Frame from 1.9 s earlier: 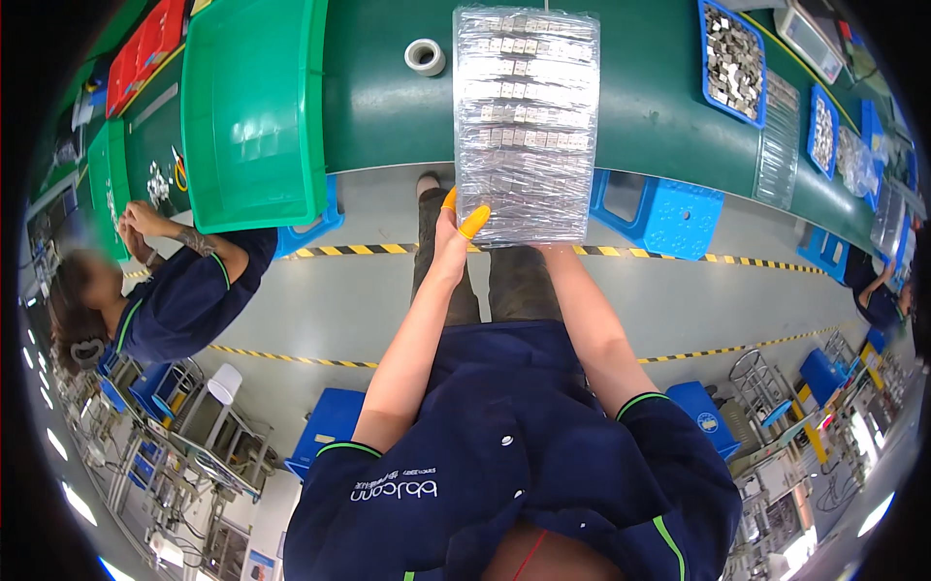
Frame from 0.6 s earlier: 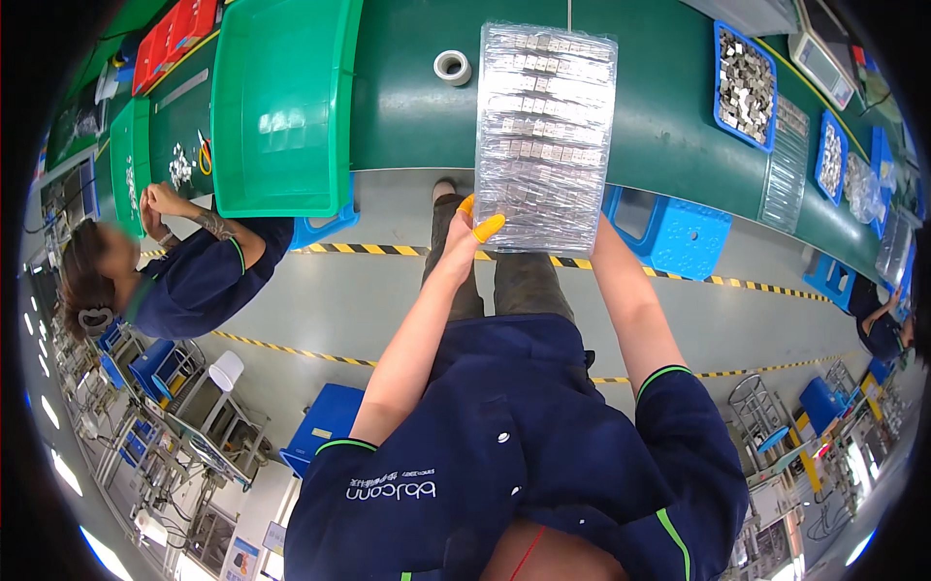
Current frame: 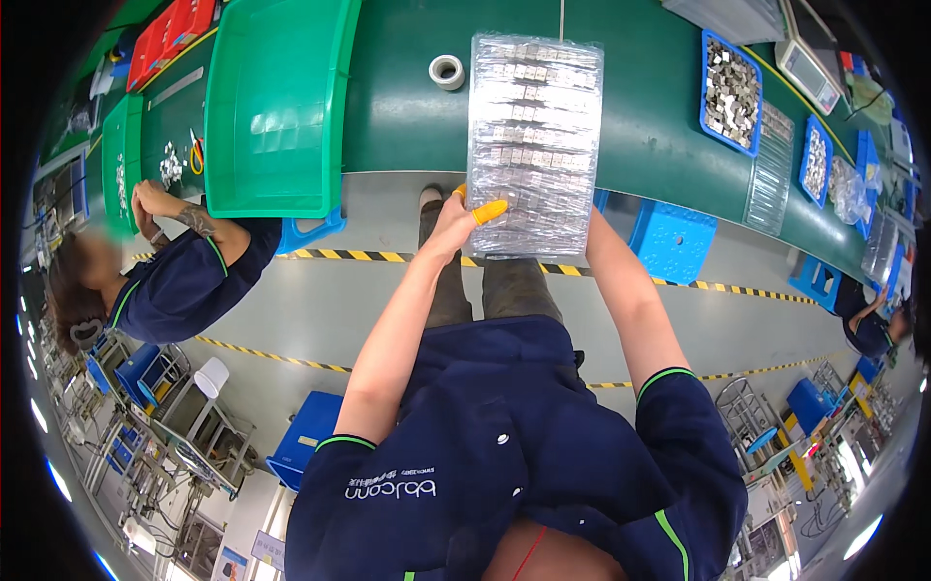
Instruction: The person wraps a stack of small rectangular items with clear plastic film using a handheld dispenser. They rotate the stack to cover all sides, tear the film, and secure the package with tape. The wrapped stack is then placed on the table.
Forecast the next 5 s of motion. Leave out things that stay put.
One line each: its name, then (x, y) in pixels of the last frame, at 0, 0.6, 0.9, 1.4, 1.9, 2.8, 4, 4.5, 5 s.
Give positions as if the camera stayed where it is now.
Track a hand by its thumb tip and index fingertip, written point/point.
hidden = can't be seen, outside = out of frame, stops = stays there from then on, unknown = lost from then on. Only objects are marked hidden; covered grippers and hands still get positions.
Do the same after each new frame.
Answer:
film-wrapped stack of clear trays with metal parts: (534, 148) (518, 191) (521, 191) (526, 191) (529, 191) (539, 219) (544, 253) (557, 251) (567, 252)
white roll of stretch film: hidden hidden hidden hidden hidden hidden (532, 139) (531, 124) (550, 116)
left hand: (504, 205)/(491, 188) (479, 252)/(466, 224) (483, 250)/(468, 224) (482, 245)/(467, 224) (487, 244)/(466, 217) (462, 285)/(458, 231) (467, 316)/(467, 244) (466, 315)/(457, 235) (477, 300)/(487, 209)

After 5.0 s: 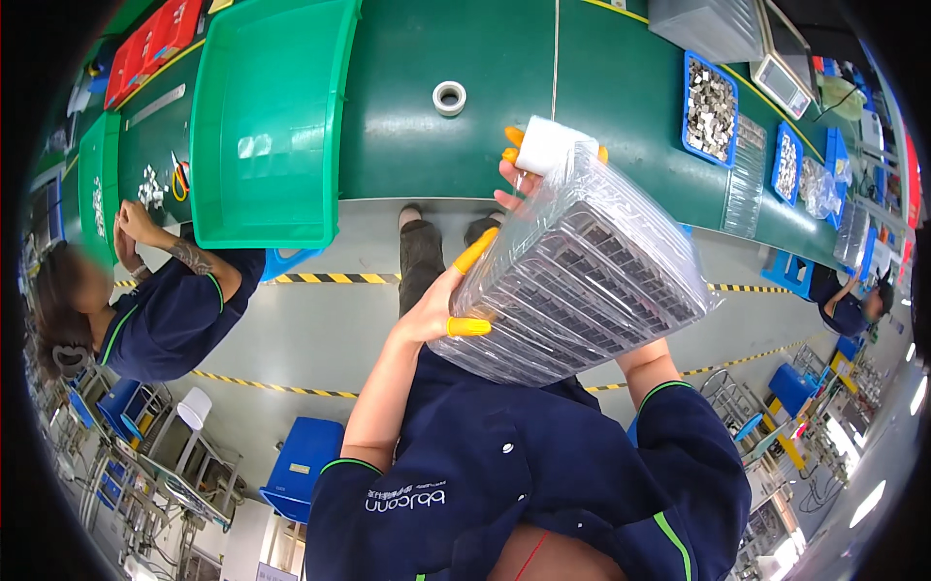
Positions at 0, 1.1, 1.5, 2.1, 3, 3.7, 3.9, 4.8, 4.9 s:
film-wrapped stack of clear trays with metal parts: (573, 276) (555, 254) (549, 248) (541, 238) (531, 231) (540, 178) (544, 174) (545, 189) (544, 192)
white roll of stretch film: (556, 148) (552, 95) (556, 89) (509, 74) (520, 97) (520, 60) (517, 46) (517, 106) (523, 130)
left hand: (493, 327)/(492, 237) (470, 307)/(475, 235) (470, 298)/(472, 236) (476, 294)/(467, 234) (477, 268)/(467, 223) (511, 221)/(473, 188) (502, 224)/(469, 196) (494, 129)/(476, 105) (497, 130)/(478, 101)
right hand: (592, 149)/(527, 137) (601, 89)/(527, 67) (624, 92)/(519, 61) (553, 68)/(482, 54) (514, 74)/(484, 81) (505, 43)/(482, 53) (525, 42)/(483, 36) (504, 109)/(486, 87) (506, 133)/(488, 106)

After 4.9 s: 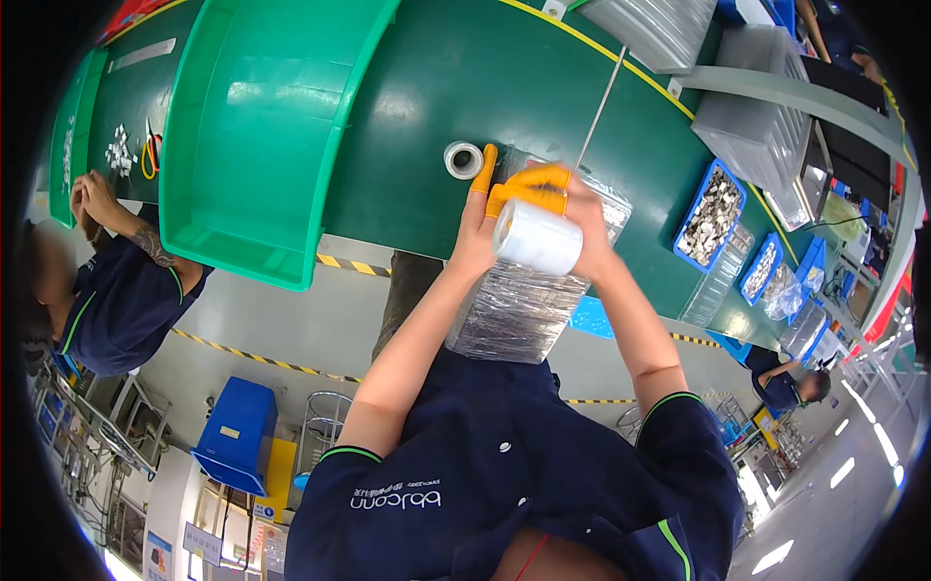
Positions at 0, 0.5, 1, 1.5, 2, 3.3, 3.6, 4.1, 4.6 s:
film-wrapped stack of clear trays with metal parts: (532, 279) (539, 254) (534, 250) (542, 242) (549, 230) (539, 209) (543, 215) stops
white roll of stretch film: (538, 238) (502, 308) (479, 316) (476, 321) (482, 302) (428, 334) (422, 343) (416, 346) (427, 350)
left hand: (505, 200)/(495, 159) (520, 166)/(502, 120) (512, 201)/(501, 150) (497, 327)/(465, 284) (506, 315)/(478, 277) (439, 339)/(429, 300) (427, 349)/(414, 307) (415, 341)/(409, 313) (426, 340)/(425, 327)
right hand: (519, 232)/(511, 199) (504, 295)/(494, 275) (479, 310)/(471, 289) (480, 306)/(469, 286) (494, 185)/(487, 157) (518, 138)/(527, 120) (523, 142)/(533, 123) (520, 146)/(521, 134) (516, 143)/(514, 135)

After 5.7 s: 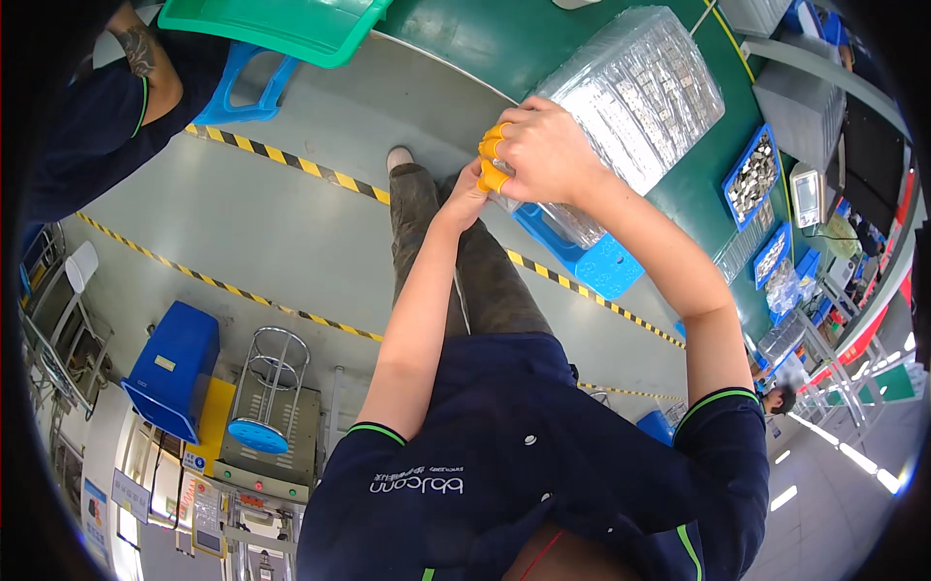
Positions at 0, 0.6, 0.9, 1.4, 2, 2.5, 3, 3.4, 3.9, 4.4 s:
film-wrapped stack of clear trays with metal parts: (618, 116) (619, 109) (604, 115) (592, 110) (576, 115) (616, 119) (575, 171) (576, 168) (575, 175) (624, 214)
left hand: (506, 167)/(507, 154) (487, 154)/(480, 148) (494, 149)/(496, 139) (475, 142)/(461, 139) (467, 131)/(463, 134) (552, 157)/(529, 139) (483, 199)/(454, 180) (489, 153)/(470, 149) (524, 157)/(504, 137) (492, 180)/(520, 128)
right hand: (505, 172)/(511, 156) (499, 180)/(495, 172) (480, 258)/(474, 248) (567, 190)/(540, 166) (554, 165)/(527, 139) unknown

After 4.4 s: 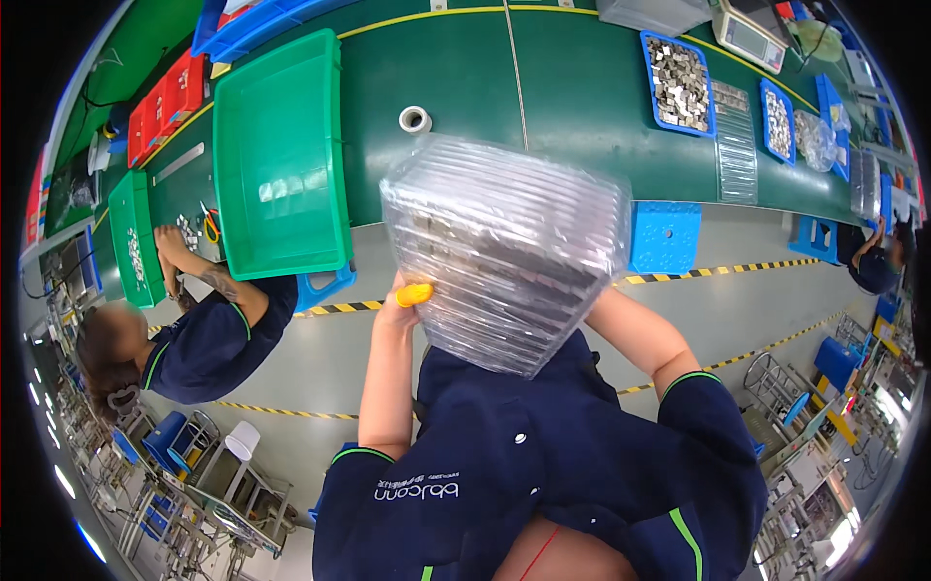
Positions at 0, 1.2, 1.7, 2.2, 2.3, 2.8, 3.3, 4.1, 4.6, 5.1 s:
film-wrapped stack of clear trays with metal parts: (505, 254) (542, 252) (553, 242) (548, 239) (550, 240) (540, 237) (524, 217) (518, 177) stops
white roll of stretch film: hidden hidden (561, 74) (549, 59) (563, 60) (537, 88) (491, 95) (486, 162) (490, 170) (501, 206)
left hand: (422, 290)/(442, 241) (456, 273)/(475, 235) (472, 258)/(487, 226) (468, 262)/(486, 226) (470, 262)/(486, 225) (470, 244)/(483, 219) (468, 209)/(493, 205) (461, 182)/(455, 183) (440, 168)/(443, 160) (467, 157)/(445, 133)

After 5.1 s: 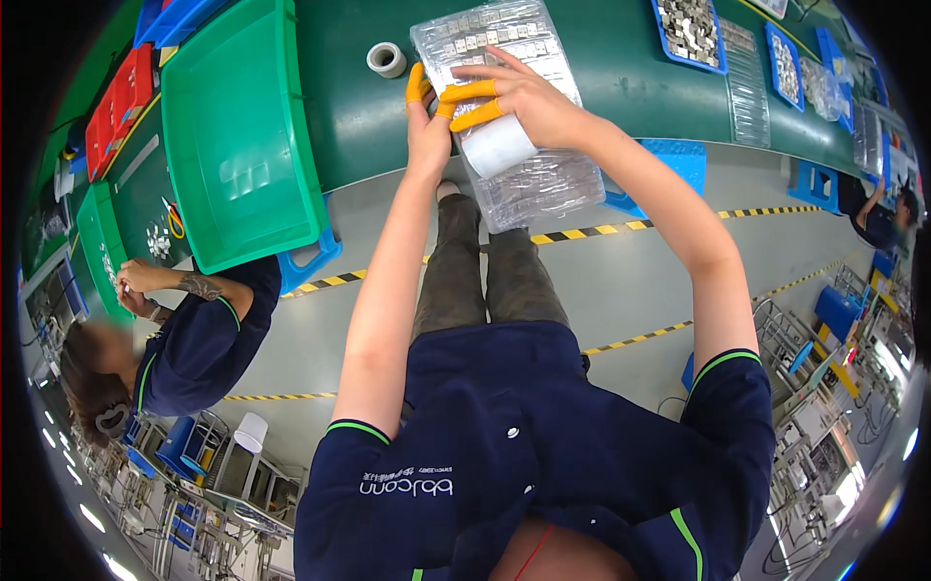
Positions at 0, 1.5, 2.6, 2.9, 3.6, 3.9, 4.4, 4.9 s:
film-wrapped stack of clear trays with metal parts: (509, 116) (518, 129) (486, 114) (492, 120) (498, 134) (503, 180) (507, 178) (529, 216)
white roll of stretch film: (498, 145) (535, 273) (513, 221) hidden hidden hidden hidden hidden
left hand: (452, 94)/(422, 71) (500, 145)/(411, 112) (505, 203)/(481, 191) (514, 229)/(495, 198) (503, 188)/(478, 165) (495, 233)/(473, 214) (455, 179)/(450, 177) (476, 245)/(464, 205)
right hand: (505, 108)/(466, 120) (534, 257)/(510, 254) (508, 221)/(497, 217) (522, 164)/(516, 155) (510, 152)/(504, 145) (506, 155)/(500, 148) (502, 151)/(496, 145) (532, 193)/(524, 186)

